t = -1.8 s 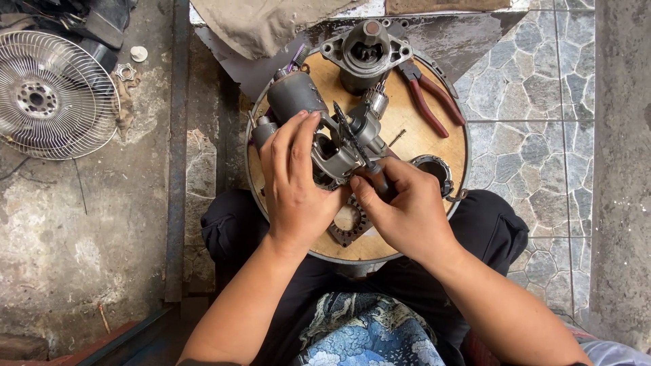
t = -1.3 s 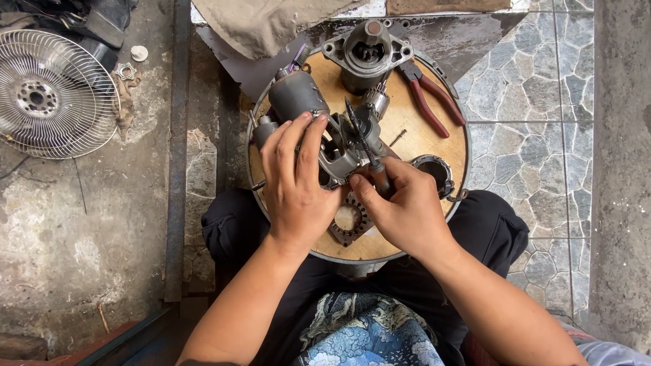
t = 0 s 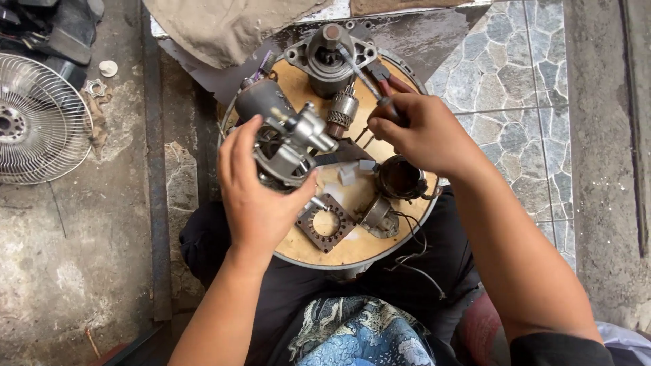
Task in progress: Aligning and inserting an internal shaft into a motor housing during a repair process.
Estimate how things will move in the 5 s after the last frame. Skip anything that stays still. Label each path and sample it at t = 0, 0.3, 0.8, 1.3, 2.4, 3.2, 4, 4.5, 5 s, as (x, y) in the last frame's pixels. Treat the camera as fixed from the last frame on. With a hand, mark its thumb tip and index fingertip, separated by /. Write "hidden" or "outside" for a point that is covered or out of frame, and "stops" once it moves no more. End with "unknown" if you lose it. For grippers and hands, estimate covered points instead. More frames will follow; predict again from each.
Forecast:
silver fan motor housing with shaft: (287, 153) (286, 166) (283, 167) (287, 170) (294, 196) (324, 167) (300, 197) (301, 204) (298, 204)
dark-handled screwdriver: (380, 99) (364, 112) (362, 115) (361, 117) (405, 101) (367, 135) (349, 180) (347, 179) (337, 180)
left hand: (311, 175)/(258, 119) (312, 199)/(263, 132) (293, 204)/(273, 126) (267, 184)/(278, 150) (320, 239)/(269, 160) (339, 224)/(270, 114) (312, 268)/(264, 136) (276, 258)/(280, 150) (314, 227)/(281, 160)
right hand: (371, 132)/(374, 139) (366, 131)/(376, 132) (369, 135)/(376, 132) (369, 135)/(373, 129) (378, 131)/(372, 120) (362, 206)/(345, 142) (326, 262)/(330, 167) (335, 267)/(324, 169) (338, 268)/(317, 170)

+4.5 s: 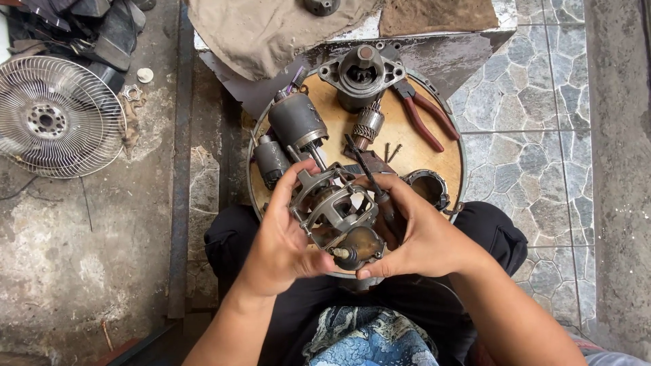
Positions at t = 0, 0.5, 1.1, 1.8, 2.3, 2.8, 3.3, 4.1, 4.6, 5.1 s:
silver fan motor housing with shaft: (335, 211) (330, 212) (308, 203) (302, 195) (300, 192) (297, 188) (298, 189) (291, 195) stops
dark-handled screwdriver: (377, 191) (367, 192) (404, 185) (397, 216) (396, 213) (393, 210) (393, 208) (392, 208) (389, 206) (388, 201)
left hand: (318, 259)/(317, 160) (346, 234)/(317, 170) (339, 225)/(286, 162) (341, 212)/(281, 173) (338, 206)/(280, 171) (336, 204)/(278, 171) (335, 208)/(278, 173) (329, 209)/(274, 176) (324, 209)/(269, 176) (325, 207)/(269, 172)
right hand: (363, 274)/(355, 181) (365, 275)/(347, 181) (416, 222)/(395, 172) (411, 234)/(410, 212) (410, 231)/(409, 209) (406, 224)/(404, 206) (401, 218)/(399, 204) (413, 223)/(402, 207) (409, 217)/(399, 204) (404, 208)/(397, 209)

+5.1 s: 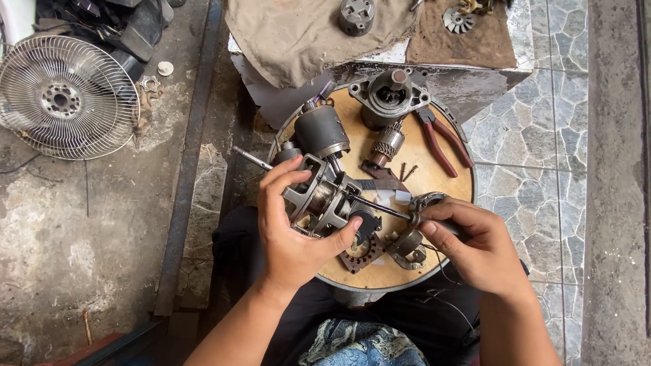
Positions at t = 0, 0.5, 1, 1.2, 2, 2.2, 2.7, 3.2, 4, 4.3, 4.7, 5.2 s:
right hand: (426, 226)/(418, 226) (424, 223)/(411, 231) (406, 248)/(417, 230) (416, 231)/(409, 227) (416, 236)/(412, 221) (412, 237)/(424, 218) (409, 237)/(407, 208) (421, 230)/(412, 207) (401, 227)/(406, 203) (418, 243)/(419, 188) (422, 237)/(420, 216) (422, 235)/(420, 216)

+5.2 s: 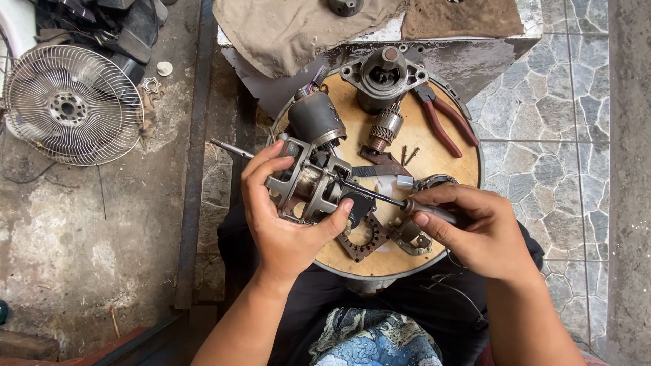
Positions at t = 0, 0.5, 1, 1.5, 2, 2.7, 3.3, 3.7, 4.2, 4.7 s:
silver fan motor housing with shaft: (309, 182) (309, 186) (307, 186) (304, 184) (305, 184) (313, 187) (330, 192) (332, 191) stops
dark-handled screwdriver: (406, 205) (403, 204) (402, 202) (396, 205) (396, 208) (409, 205) (387, 183) (390, 180) (382, 184) (396, 177)
left hand: (346, 199)/(289, 164) (345, 198)/(288, 165) (344, 197)/(287, 166) (340, 198)/(282, 164) (338, 200)/(282, 160) (348, 202)/(293, 166) (363, 204)/(311, 172) (367, 205)/(313, 168) (372, 204)/(319, 174) (371, 203)/(320, 170)
right hand: (419, 221)/(416, 202) (413, 218)/(412, 202) (415, 217)/(404, 191) (404, 225)/(400, 193) (407, 228)/(411, 206) (413, 222)/(425, 205) (362, 191)/(385, 210) (368, 192)/(364, 197) (366, 196)/(380, 207) (366, 194)/(375, 194)

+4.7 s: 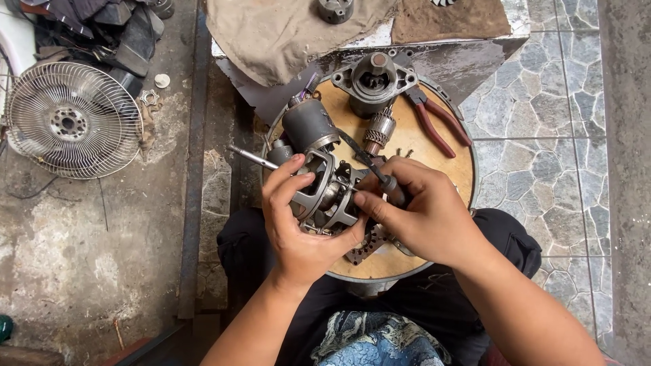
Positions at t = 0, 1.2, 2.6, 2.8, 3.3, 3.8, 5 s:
dark-handled screwdriver: (386, 181) (379, 188) (389, 179) (397, 174) (399, 169) (397, 173) (411, 145)
long thin screw: (348, 187) (354, 192) (360, 180) (359, 180) (361, 182) (363, 185) (403, 160)
left hand: (361, 207)/(309, 177) (360, 209)/(307, 180) (366, 198)/(314, 167) (366, 199)/(314, 168) (364, 200)/(312, 169) (362, 201)/(310, 170) (347, 211)/(285, 169)
right hand: (357, 198)/(366, 198) (363, 205)/(367, 205) (369, 196)/(367, 192) (366, 193)/(369, 195) (360, 198)/(377, 194) (360, 201)/(376, 197) (411, 157)/(408, 147)

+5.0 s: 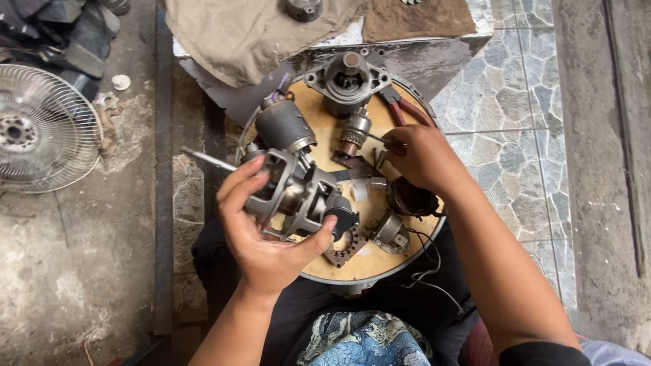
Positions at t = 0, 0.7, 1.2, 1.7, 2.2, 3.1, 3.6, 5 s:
silver fan motor housing with shaft: (293, 197) (319, 182) (335, 173) (326, 179) (319, 187) (298, 183) (299, 184) (291, 182)
dark-handled screwdriver: (389, 143) (373, 194) (402, 165) (388, 172) (385, 175) (392, 213) (389, 211) (387, 214)
left hand: (329, 217)/(262, 177) (365, 219)/(285, 131) (370, 242)/(286, 126) (354, 233)/(300, 145) (343, 230)/(299, 164) (326, 212)/(280, 163) (327, 214)/(280, 163) (321, 210)/(272, 163)
right hand: (389, 156)/(385, 146) (341, 246)/(347, 144) (380, 217)/(347, 147) (373, 223)/(340, 154) (379, 234)/(352, 149) (406, 225)/(398, 204) (401, 220)/(390, 203) (397, 232)/(393, 202)

